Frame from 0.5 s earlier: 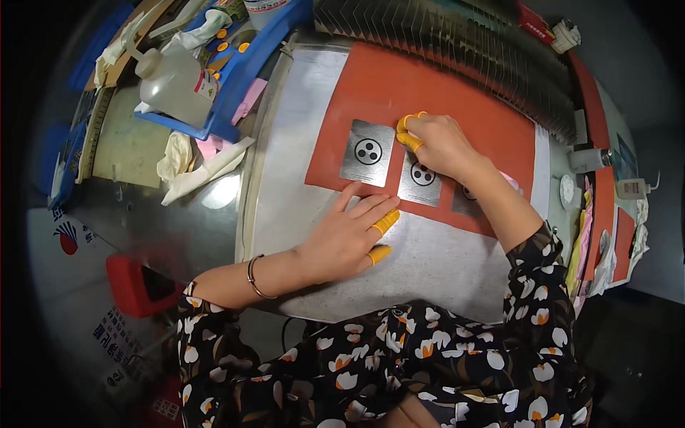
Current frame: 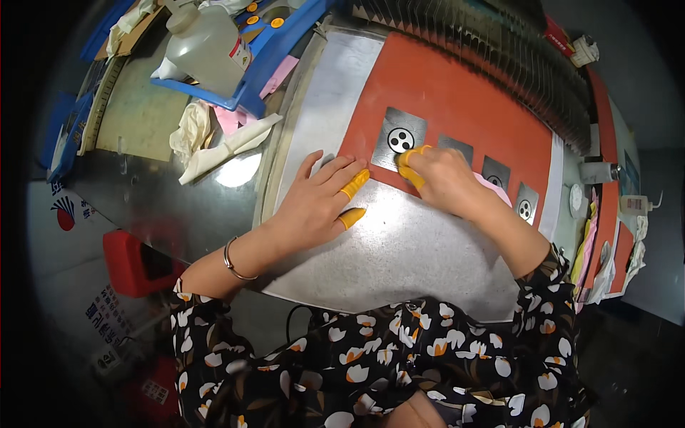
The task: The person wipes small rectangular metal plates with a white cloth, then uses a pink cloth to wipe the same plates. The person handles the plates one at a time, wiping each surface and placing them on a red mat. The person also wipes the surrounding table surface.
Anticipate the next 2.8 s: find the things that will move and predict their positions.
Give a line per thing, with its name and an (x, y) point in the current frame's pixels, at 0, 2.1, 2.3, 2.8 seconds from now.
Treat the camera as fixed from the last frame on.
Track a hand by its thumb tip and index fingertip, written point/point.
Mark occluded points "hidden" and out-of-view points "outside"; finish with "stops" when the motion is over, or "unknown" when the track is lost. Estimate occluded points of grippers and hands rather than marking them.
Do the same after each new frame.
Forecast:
pink cloth: (491, 188) hidden (569, 297) (569, 289)
left hand: (354, 210)/(363, 177) (342, 192)/(352, 162) (349, 197)/(361, 169) (532, 286)/(564, 271)
right hand: (407, 172)/(405, 166) (571, 250)/(573, 248) (564, 236)/(567, 236) (599, 257)/(605, 249)

